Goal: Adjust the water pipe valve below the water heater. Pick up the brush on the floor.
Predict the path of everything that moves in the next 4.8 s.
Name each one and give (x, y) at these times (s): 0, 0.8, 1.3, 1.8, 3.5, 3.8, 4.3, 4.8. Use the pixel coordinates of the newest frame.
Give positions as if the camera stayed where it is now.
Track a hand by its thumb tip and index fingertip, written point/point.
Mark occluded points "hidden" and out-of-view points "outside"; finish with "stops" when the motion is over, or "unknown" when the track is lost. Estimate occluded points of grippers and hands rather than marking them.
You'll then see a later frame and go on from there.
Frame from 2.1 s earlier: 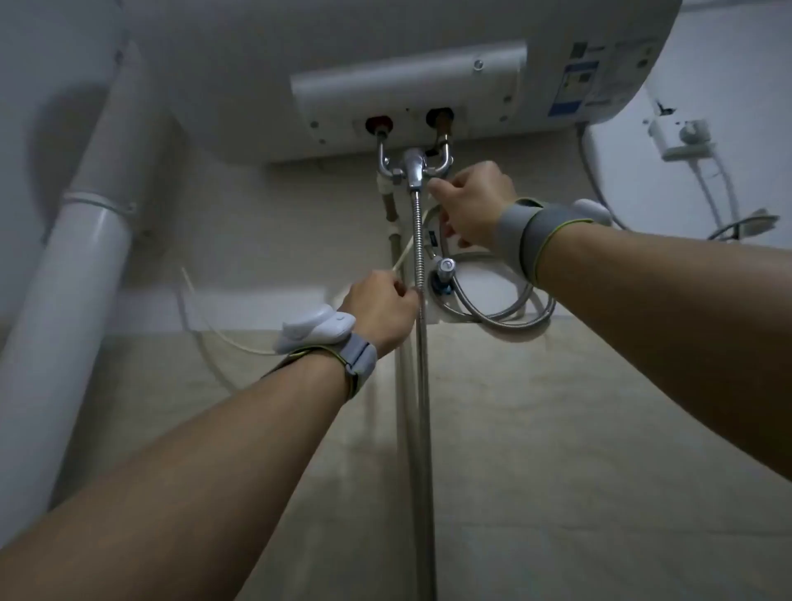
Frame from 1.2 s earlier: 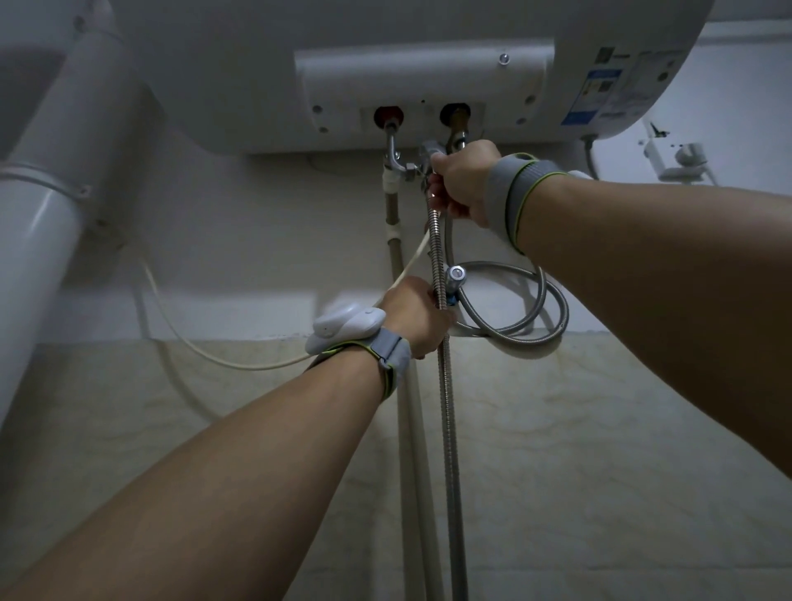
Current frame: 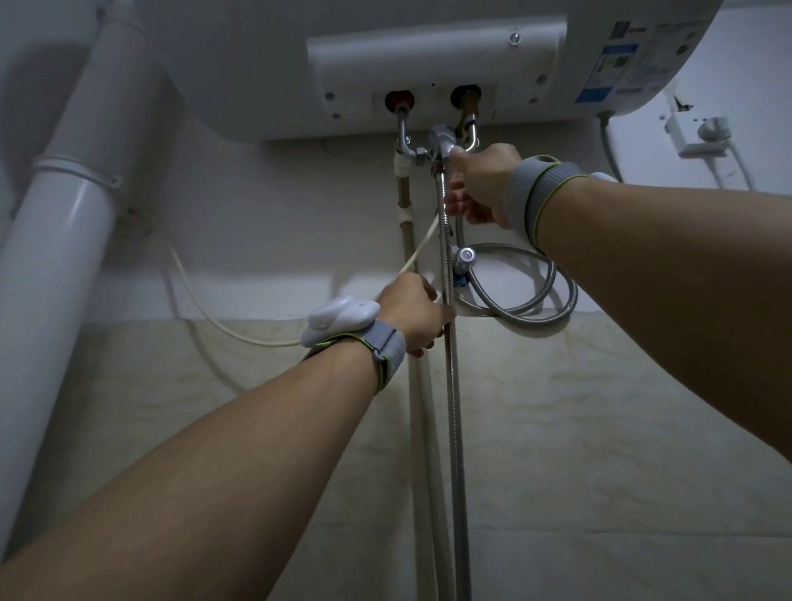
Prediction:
left hand: (455, 304)/(442, 299) (446, 574)/(428, 578) outside outside unknown
right hand: (454, 147)/(449, 179) (486, 454)/(497, 491) outside unknown

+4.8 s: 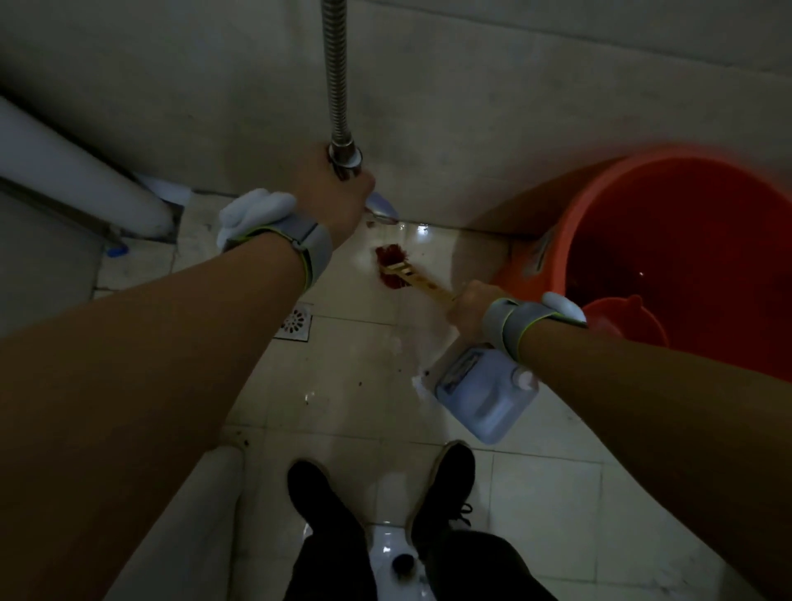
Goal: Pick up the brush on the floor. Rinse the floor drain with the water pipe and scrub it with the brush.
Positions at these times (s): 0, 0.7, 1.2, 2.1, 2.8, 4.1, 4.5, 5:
yellow-handled scrub brush with dark red bristles: (418, 280) (284, 292) (278, 248) (267, 291) (258, 328) (264, 300) (272, 305) (286, 342)
chrome shower head with metal hose: (351, 181) (125, 207) (146, 197) (125, 257) (114, 272) (142, 267) (154, 273) (164, 267)
left hand: (362, 171)/(351, 171) (107, 191)/(100, 192) (137, 187)/(121, 180) (130, 274)/(129, 287) (117, 289)/(107, 288) (143, 286)/(100, 271) (152, 290)/(117, 278) (167, 287)/(134, 269)
right hand: (457, 319)/(464, 312) (315, 317)/(330, 319) (318, 266)/(332, 266) (310, 319)/(316, 318) (311, 355)/(310, 342) (311, 322)/(314, 315) (322, 313)/(327, 309) (331, 355)/(330, 344)

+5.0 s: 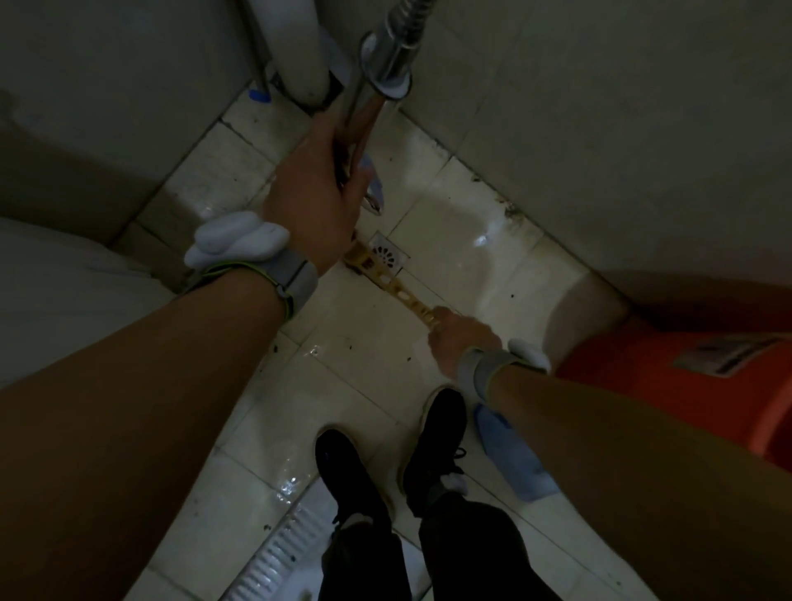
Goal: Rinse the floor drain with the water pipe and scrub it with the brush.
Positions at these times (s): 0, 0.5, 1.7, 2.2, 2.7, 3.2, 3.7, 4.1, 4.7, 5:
yellow-handled scrub brush with dark red bristles: (391, 284) (437, 232) (446, 206) (447, 197) (386, 270) (373, 287) (404, 224) (397, 283) (389, 304) (443, 212)
chrome shower head with metal hose: (360, 134) (385, 129) (359, 110) (360, 75) (364, 82) (357, 102) (356, 121) (357, 132) (357, 114) (367, 117)
left hand: (367, 159)/(341, 117) (393, 153)/(359, 96) (381, 123)/(350, 96) (385, 89)/(352, 48) (383, 99)/(350, 47) (375, 126)/(342, 93) (378, 147)/(345, 113) (374, 158)/(341, 119) (372, 135)/(340, 92) (392, 124)/(357, 76)
right hand: (439, 326)/(438, 313) (469, 295)/(472, 295) (473, 271)/(472, 265) (481, 255)/(482, 253) (443, 319)/(442, 297) (429, 346)/(422, 316) (440, 278)/(442, 275) (458, 328)/(453, 301) (453, 358)/(446, 328) (475, 271)/(476, 270)

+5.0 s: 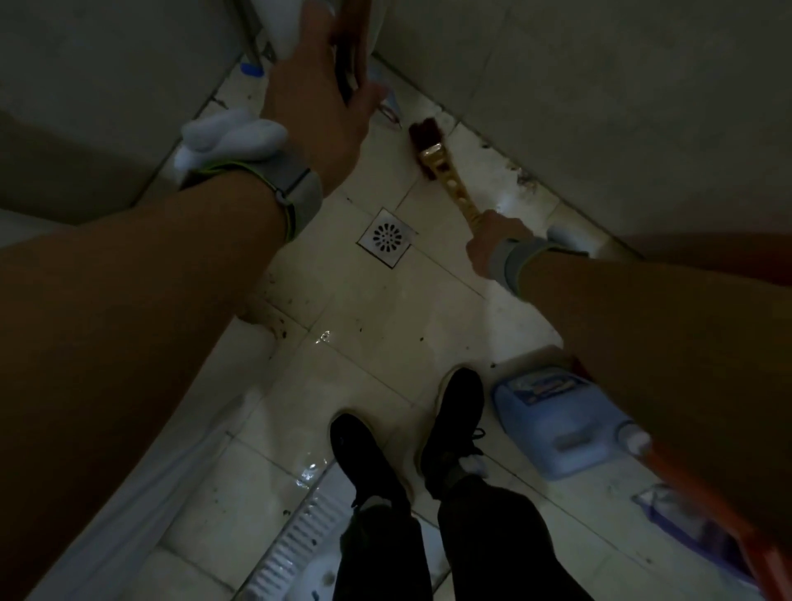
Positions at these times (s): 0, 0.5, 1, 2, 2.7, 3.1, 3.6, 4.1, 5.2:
yellow-handled scrub brush with dark red bristles: (448, 176) (408, 231) (380, 287) (435, 172) (448, 168) (404, 272) (421, 227) (454, 171) (478, 267)
chrome shower head with metal hose: (356, 57) (358, 33) (360, 14) (368, 42) (372, 44) (375, 44) (380, 50) (367, 70) (430, 57)
left hand: (384, 63)/(343, 9) (383, 47)/(342, 1) (387, 38)/outside (394, 60)/(347, 11) (395, 65)/(364, 29) (393, 64)/outside (399, 70)/(361, 20) (390, 85)/(358, 33) (443, 82)/(403, 32)
right hand: (486, 238)/(487, 237) (470, 287)/(471, 267) (443, 348)/(437, 318) (474, 234)/(479, 230) (487, 232)/(488, 233) (461, 335)/(458, 305) (467, 291)/(469, 270) (483, 236)/(492, 234) (547, 322)/(553, 323)

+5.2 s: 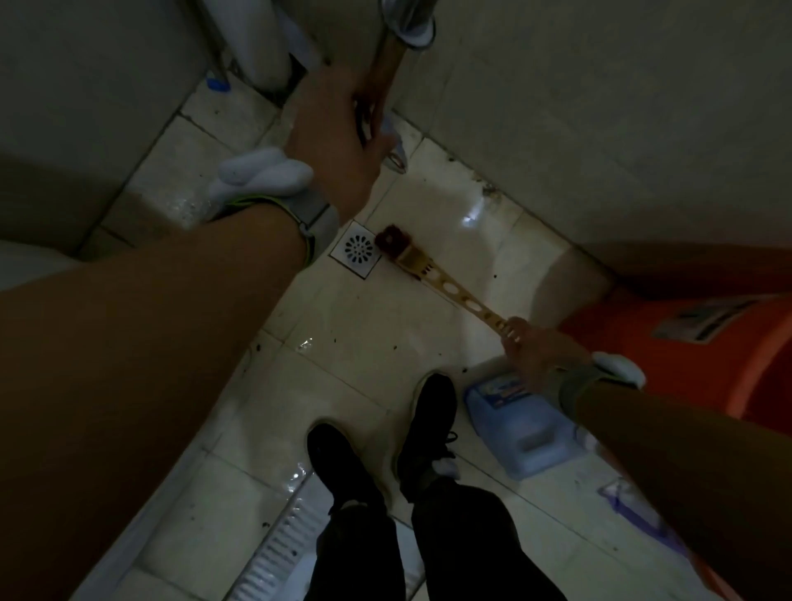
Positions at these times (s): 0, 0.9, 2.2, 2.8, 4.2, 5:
yellow-handled scrub brush with dark red bristles: (442, 281) (422, 256) (435, 277) (430, 283) (433, 284) (433, 274)
chrome shower head with metal hose: (380, 97) (389, 98) (382, 100) (373, 110) (362, 115) (367, 124)
left hand: (392, 120)/(354, 74) (406, 121)/(376, 89) (398, 125)/(365, 82) (390, 135)/(354, 93) (380, 140)/(345, 96) (381, 139)/(348, 105)
right hand: (506, 333)/(513, 333) (476, 308)/(481, 309) (490, 340)/(495, 334) (490, 345)/(496, 344) (494, 339)/(500, 339) (484, 333)/(490, 334)

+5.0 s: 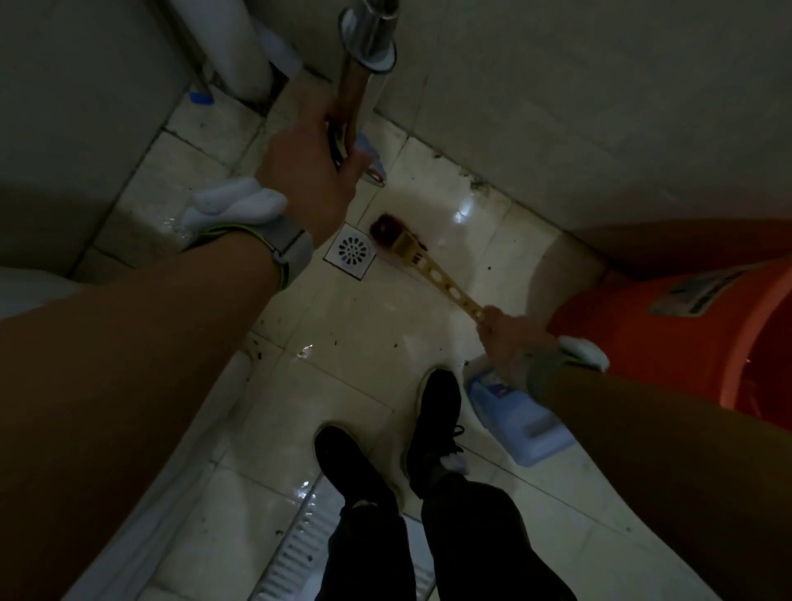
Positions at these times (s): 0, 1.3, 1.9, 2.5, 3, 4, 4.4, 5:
yellow-handled scrub brush with dark red bristles: (427, 265) (427, 277) (409, 270) (383, 249) (378, 238) (402, 264) (385, 238) (396, 265)
left hand: (365, 131)/(330, 100) (354, 133)/(315, 90) (362, 137)/(326, 94) (365, 137)/(328, 103) (371, 145)/(333, 105) (368, 143)/(323, 99) (365, 144)/(322, 114) (358, 144)/(318, 114)
right hand: (482, 320)/(488, 321) (493, 332)/(498, 331) (468, 320)/(477, 324) (430, 285)/(435, 290) (418, 274)/(422, 279) (465, 305)/(472, 308) (428, 278)/(434, 281) (454, 309)/(461, 314)

